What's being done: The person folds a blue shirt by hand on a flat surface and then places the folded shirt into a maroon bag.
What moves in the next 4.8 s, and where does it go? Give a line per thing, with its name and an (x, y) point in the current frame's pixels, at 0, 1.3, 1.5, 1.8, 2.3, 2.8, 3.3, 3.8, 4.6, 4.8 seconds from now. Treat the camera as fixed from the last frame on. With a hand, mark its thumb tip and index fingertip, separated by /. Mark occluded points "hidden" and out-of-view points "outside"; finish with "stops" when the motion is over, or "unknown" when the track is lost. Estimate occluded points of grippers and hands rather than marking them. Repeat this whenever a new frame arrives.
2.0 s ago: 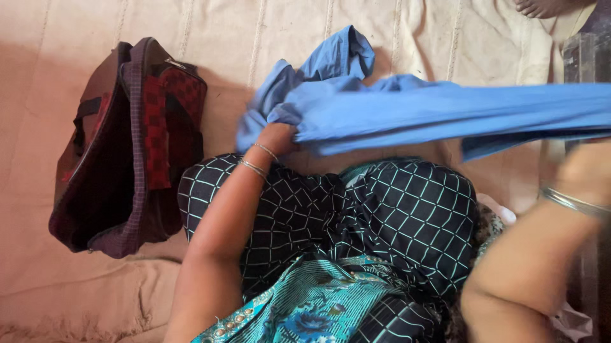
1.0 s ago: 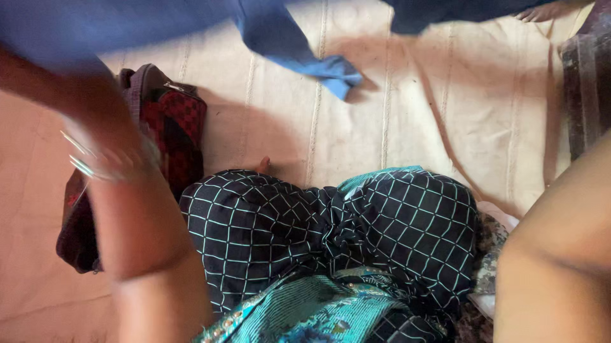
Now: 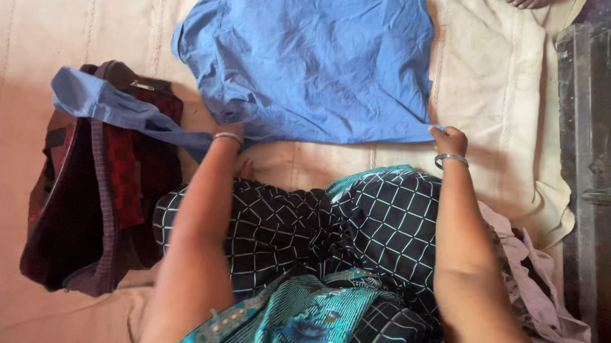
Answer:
blue shirt: (313, 67) (307, 72) (305, 72) (304, 69) (301, 73) (301, 77) (301, 80) stops
left hand: (241, 129)/(243, 124) (275, 122)/(245, 115) (306, 134)/(298, 113) (254, 120)/(227, 120) (258, 123)/(242, 114) (268, 121)/(255, 109) (299, 128)/(291, 111) (306, 123)/(299, 105) (276, 132)/(258, 119) (261, 132)/(240, 124)
right hand: (430, 128)/(436, 140) (387, 117)/(414, 124) (311, 131)/(317, 116) (381, 115)/(403, 120) (371, 115)/(393, 111) (354, 119)/(369, 107) (321, 125)/(332, 109) (311, 129)/(309, 111) (338, 129)/(355, 115) (360, 126)/(387, 120)

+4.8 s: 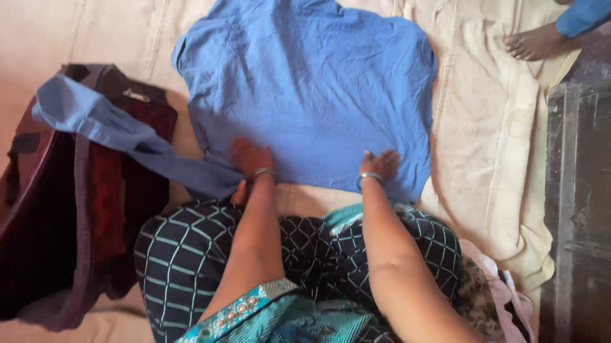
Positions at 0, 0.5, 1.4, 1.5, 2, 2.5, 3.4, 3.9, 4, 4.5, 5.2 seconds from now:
blue shirt: (309, 97) (318, 96) (320, 89) (319, 81) (316, 75) (313, 77) (319, 102) (324, 117) (321, 119) stops
left hand: (266, 144)/(245, 134) (265, 155)/(234, 144) (242, 139)/(239, 138) (242, 133)/(237, 130) (294, 85)/(277, 61) (265, 130)/(250, 106) (241, 146)/(239, 144) (247, 144)/(239, 122) (227, 122)/(227, 108) (221, 103)/(226, 91) (211, 103)/(211, 90)
right hand: (367, 150)/(395, 147) (356, 169)/(386, 152) (381, 174)/(382, 171) (386, 164)/(385, 160) (391, 116)/(397, 97) (374, 141)/(402, 132) (413, 169)/(413, 168) (408, 163)/(409, 152) (418, 164)/(419, 160) (431, 148)/(435, 135) (336, 163)/(360, 149)

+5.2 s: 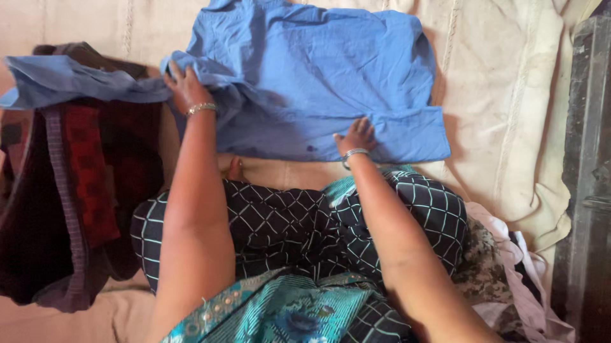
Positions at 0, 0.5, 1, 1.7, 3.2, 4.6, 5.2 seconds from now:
blue shirt: (310, 86) (304, 82) (308, 89) (304, 93) (292, 90) (311, 87) (316, 91)
left hand: (196, 81)/(195, 67) (268, 129)/(241, 123) (285, 128)/(264, 114) (259, 127)/(233, 126) (275, 130)/(248, 119) (232, 116)/(237, 122) (230, 108)/(235, 110)
right hand: (333, 134)/(359, 117) (337, 130)/(365, 116) (309, 136)/(334, 118) (331, 128)/(359, 113) (365, 74)/(370, 79) (407, 121)/(408, 115) (454, 109)/(452, 100)

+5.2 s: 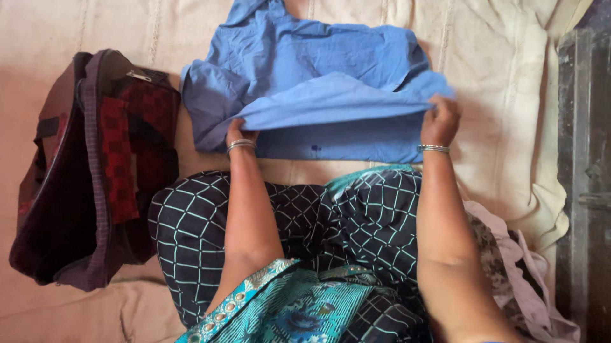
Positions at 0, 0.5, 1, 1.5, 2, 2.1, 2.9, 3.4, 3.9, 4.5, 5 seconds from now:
left hand: (235, 111)/(240, 114) (232, 131)/(228, 135) (262, 116)/(259, 117) (274, 134)/(248, 123) (294, 123)/(272, 110) (305, 130)/(289, 114) (264, 114)/(234, 107) (305, 131)/(297, 111) (280, 117)/(259, 103) (280, 117)/(260, 103) (307, 121)/(296, 101)
right hand: (435, 106)/(433, 97) (415, 132)/(414, 130) (378, 127)/(373, 120) (340, 130)/(366, 119) (326, 118)/(345, 105) (311, 127)/(327, 111) (361, 111)/(386, 106) (313, 126)/(325, 107) (350, 110)/(369, 97) (313, 113)/(329, 96) (310, 111)/(323, 92)

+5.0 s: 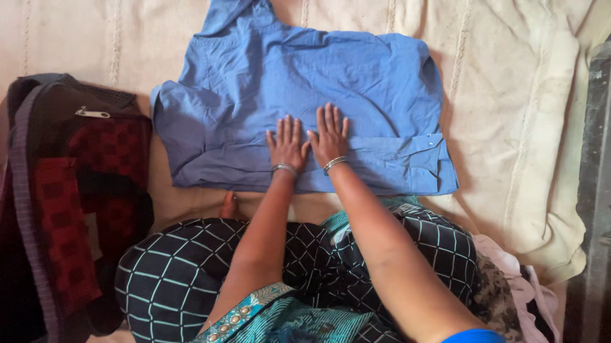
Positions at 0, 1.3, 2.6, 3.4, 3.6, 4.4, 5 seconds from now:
blue shirt: (304, 111) (294, 115) (314, 116) (315, 122) (304, 127) (300, 127) (299, 128)
left hand: (309, 141)/(296, 117) (291, 123)/(272, 97) unknown
right hand: (313, 128)/(328, 107) (343, 98)/(350, 89) (478, 76)/(468, 70) (477, 100)/(470, 87) (469, 120)/(464, 113) (415, 81)/(429, 59) (455, 95)/(466, 96)

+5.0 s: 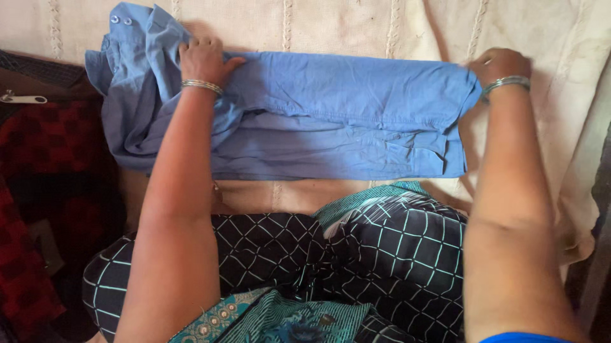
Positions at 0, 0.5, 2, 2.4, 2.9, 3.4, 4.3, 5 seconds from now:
blue shirt: (284, 112) (279, 116) (286, 111) (282, 110) (283, 110) (282, 113) (281, 97) (293, 112)
left hand: (247, 60)/(218, 48) (302, 94)/(288, 65) (292, 114)/(283, 84) (285, 111)/(266, 85) (282, 109)/(269, 83) (288, 109)/(268, 83) (290, 112)/(275, 93) (286, 126)/(270, 109)
right hand: (462, 72)/(474, 71) (318, 93)/(334, 66) (299, 111)/(308, 84) (321, 92)/(342, 69) (230, 126)/(227, 104) (167, 159)/(190, 145) (397, 65)/(396, 62) (419, 110)/(423, 97)

